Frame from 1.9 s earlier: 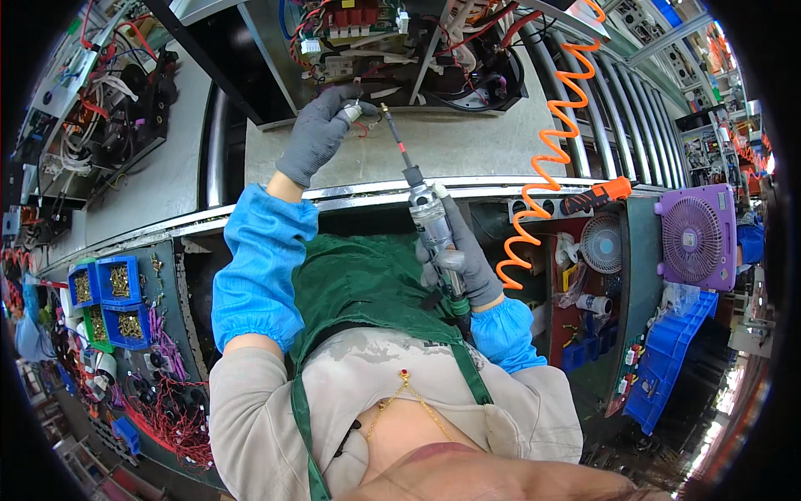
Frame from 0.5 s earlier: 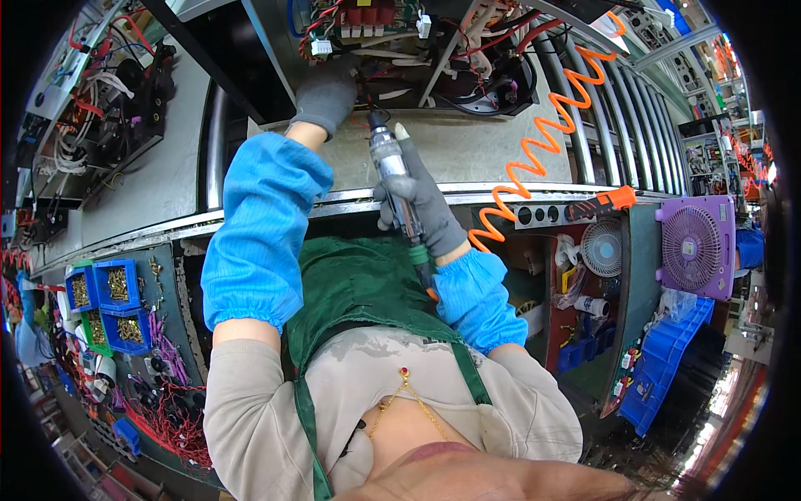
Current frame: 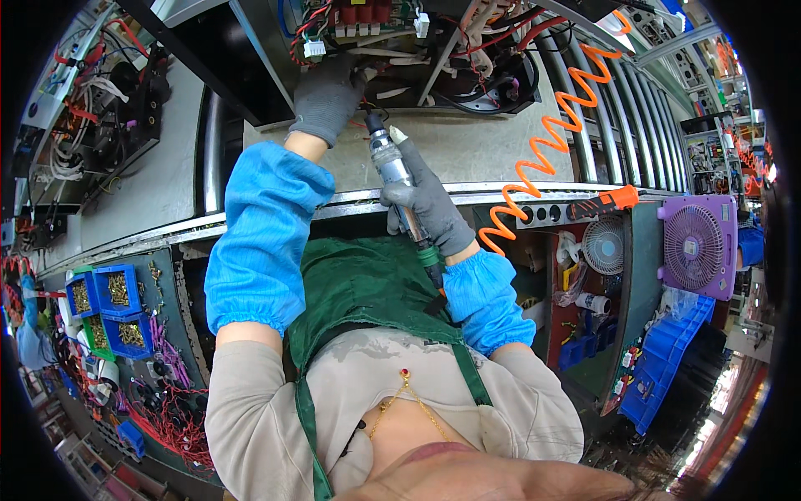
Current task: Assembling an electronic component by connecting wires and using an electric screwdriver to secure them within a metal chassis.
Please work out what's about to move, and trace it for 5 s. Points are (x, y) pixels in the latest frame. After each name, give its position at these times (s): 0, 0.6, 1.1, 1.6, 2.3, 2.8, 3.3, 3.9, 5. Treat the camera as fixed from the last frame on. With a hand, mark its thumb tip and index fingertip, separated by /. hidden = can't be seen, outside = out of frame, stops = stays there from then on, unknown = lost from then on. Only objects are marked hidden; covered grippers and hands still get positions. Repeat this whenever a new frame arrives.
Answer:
silver pneumatic screwdriver: (396, 175) (383, 183) (358, 169) (330, 174) (311, 174) stops
open metal chassis with electronics: (372, 41) (372, 41) (372, 41) (274, 51) (276, 25) stops
thin red and yellow wires: hidden (363, 114) (315, 129) (273, 111) (273, 111) (311, 83) (313, 81) (298, 91) (304, 91)
left hand: (357, 71)/(350, 63) (339, 79)/(335, 74) (303, 84)/(300, 69) (227, 93)/(220, 102) (257, 104)/(252, 106) (312, 71)/(276, 74) (315, 75)/(282, 65) (287, 98)/(277, 99) (288, 77)/(281, 73)
right hand: (391, 198)/(393, 138) (376, 204)/(378, 146) (350, 186)/(354, 132) (321, 189)/(330, 132) (294, 188)/(320, 136) (299, 187)/(322, 133) (298, 190)/(321, 139) (301, 185)/(324, 136) (289, 187)/(319, 136)

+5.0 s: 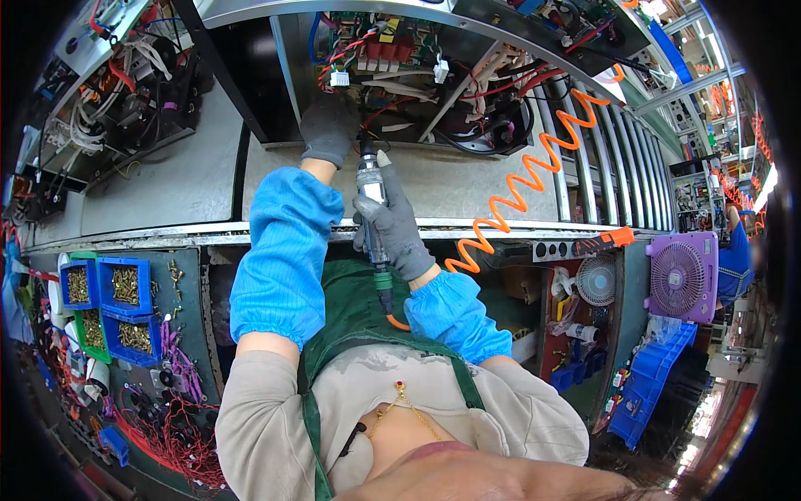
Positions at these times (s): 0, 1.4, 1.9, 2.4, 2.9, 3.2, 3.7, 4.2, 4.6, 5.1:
silver pneumatic screwdriver: (373, 200) (493, 249) (499, 253) (514, 258) (595, 198) (623, 184) (627, 184) (637, 184) (642, 184) (627, 179)
thin red and yellow wires: (373, 115) (369, 132) stops
left hand: (351, 98)/(342, 91) (444, 133)/(448, 131) (459, 124)/(467, 132) (499, 129)/(495, 139) (609, 45)/(600, 10) (565, 21)/outside (567, 28)/(564, 10) (571, 30)/(571, 6) (579, 37)/(593, 13) (584, 56)/(591, 37)
right hand: (357, 205)/(382, 161) (496, 289)/(497, 217) (499, 292)/(504, 221) (532, 302)/(508, 226) (600, 257)/(599, 174) (645, 233)/(623, 146) (645, 229)/(626, 146) (657, 234)/(632, 142) (665, 229)/(637, 142) (617, 211)/(615, 145)

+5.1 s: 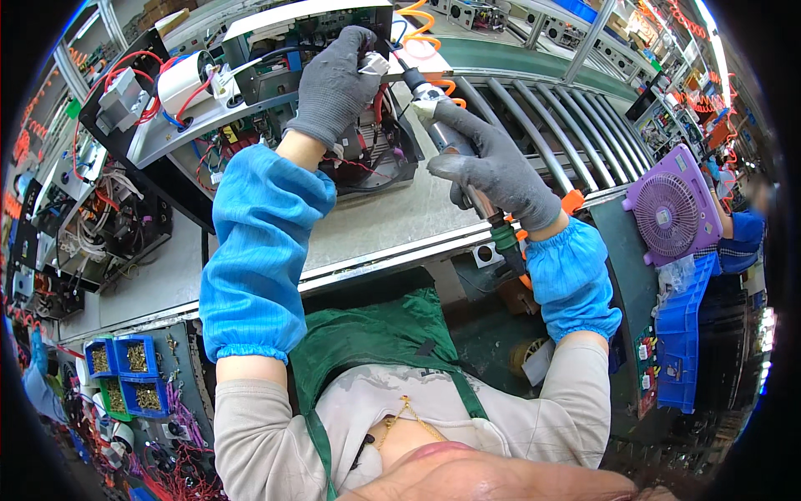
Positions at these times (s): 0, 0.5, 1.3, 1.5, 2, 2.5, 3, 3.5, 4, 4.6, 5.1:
silver pneumatic screwdriver: (448, 135) (444, 121) (448, 114) (434, 107) (442, 97) (456, 206) (476, 237) (381, 252) (417, 240) (435, 240) (465, 227)
black cable with white connectors: (275, 53) (275, 53) (275, 53) (275, 53) (275, 53) (275, 53) (275, 53) (275, 53) (275, 53) (275, 53) (306, 48)
left hand: (375, 61)/(371, 41) (357, 66)/(349, 55) (330, 165)/(335, 152) (313, 186)/(317, 176) (142, 321)/(140, 316) (128, 383)/(127, 386) (100, 382)/(103, 384) (270, 168)/(284, 153) (328, 129)/(340, 128) (350, 126)/(366, 126) (360, 48)/(361, 51)
right hand: (440, 171)/(427, 114) (435, 161)/(427, 104) (411, 110)/(405, 62) (413, 97)/(402, 66) (449, 103)/(420, 68) (455, 220)/(461, 148) (473, 291)/(472, 201) (395, 311)/(377, 251) (432, 292)/(412, 237) (452, 286)/(427, 234) (484, 273)/(464, 210)

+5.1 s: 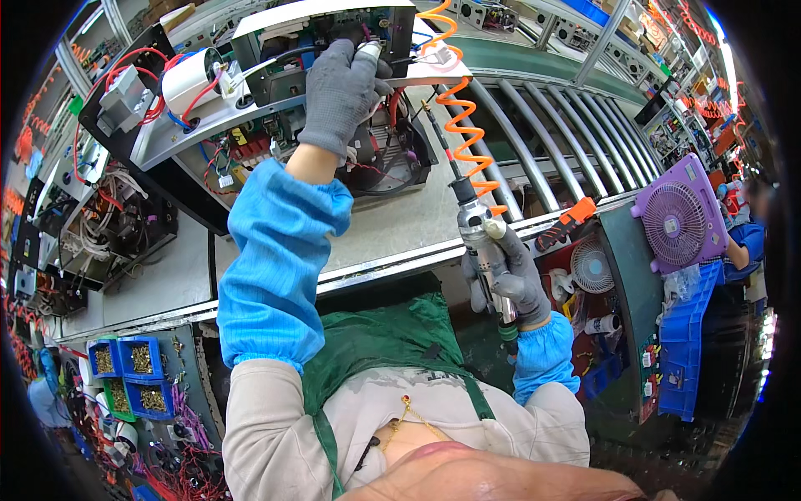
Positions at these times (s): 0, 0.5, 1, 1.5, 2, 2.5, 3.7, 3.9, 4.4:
silver pneumatic screwdriver: (479, 238) (502, 206) (478, 176) (475, 172) (464, 151) (459, 142) (454, 156) (459, 153) (459, 161)
black cable with white connectors: (319, 49) (343, 51) (347, 50) (343, 51) (338, 50) (335, 49) (339, 50) stops
left hand: (374, 49)/(375, 52) (403, 66)/(395, 61) (391, 69)/(381, 72) (392, 68)/(379, 72) (383, 66)/(373, 72) (377, 67)/(367, 73) (386, 92)/(376, 73) (385, 96)/(385, 68) (387, 107)/(376, 81)
right hand: (497, 286)/(478, 220) (514, 246)/(499, 184) (498, 212)/(471, 154) (495, 205)/(468, 149) (481, 178)/(451, 125) (459, 186)/(444, 131) (437, 124)/(423, 93) (441, 129)/(426, 94) (460, 137)/(436, 107)

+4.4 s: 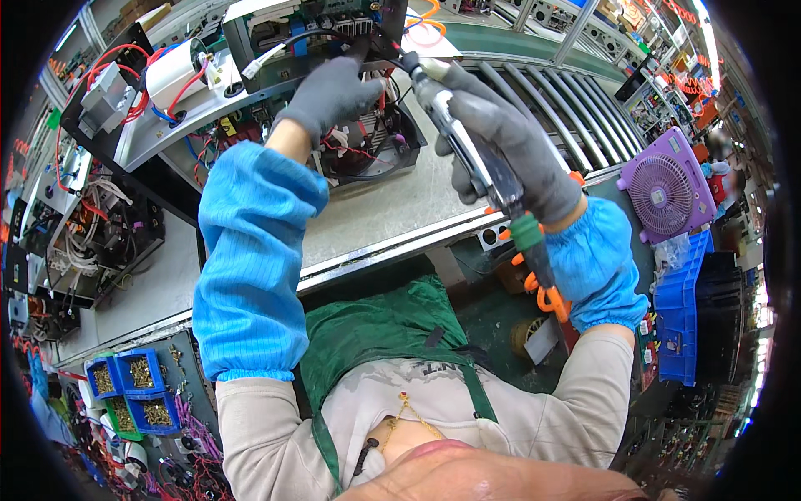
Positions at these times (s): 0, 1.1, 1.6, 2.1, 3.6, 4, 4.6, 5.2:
silver pneumatic screwdriver: (461, 135) (373, 199) (374, 200) (378, 200) (353, 191) stops
open metal chassis with electronics: (240, 113) (256, 113) (262, 113) (274, 112) (261, 124) stops
thin red and yellow wires: hidden (272, 198) (272, 198) (272, 198) (290, 206) (281, 208) (275, 192) (283, 182)
left hand: (379, 90)/(366, 65) (197, 208)/(170, 199) (198, 197)/(175, 195) (195, 191)/(187, 194) (282, 195)/(279, 188) (272, 199)/(270, 190) (288, 202)/(287, 196) (295, 192)/(297, 192)
right hand: (463, 111)/(434, 86) (406, 214)/(402, 209) (414, 214)/(411, 210) (429, 206)/(421, 198) (304, 179)/(304, 168) (307, 179)/(303, 167) (304, 190)/(306, 187) (309, 184)/(315, 179)

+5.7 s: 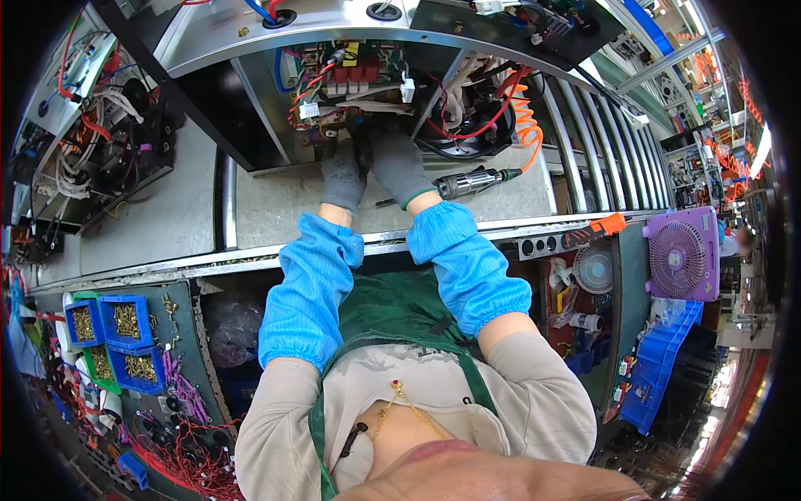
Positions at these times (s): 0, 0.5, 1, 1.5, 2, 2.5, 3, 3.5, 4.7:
thin red and yellow wires: (350, 130) (339, 137) (337, 137) (333, 141) (347, 147) (339, 149) (364, 158) (389, 168) (342, 137)
left hand: (361, 157)/(357, 144) (373, 145)/(368, 134) (355, 144)/(352, 131) (383, 148)/(372, 132) (386, 161)/(376, 156) (393, 163)/(385, 155) (388, 176)/(388, 163) (374, 178)/(373, 167) (350, 154)/(345, 139)
right hand: (376, 152)/(376, 139) (404, 142)/(397, 133) (394, 147)/(385, 134) (446, 139)/(447, 135) (420, 157)/(421, 140) (410, 154)/(410, 152) (404, 156)/(406, 145) (396, 178)/(405, 170) (358, 149)/(361, 140)

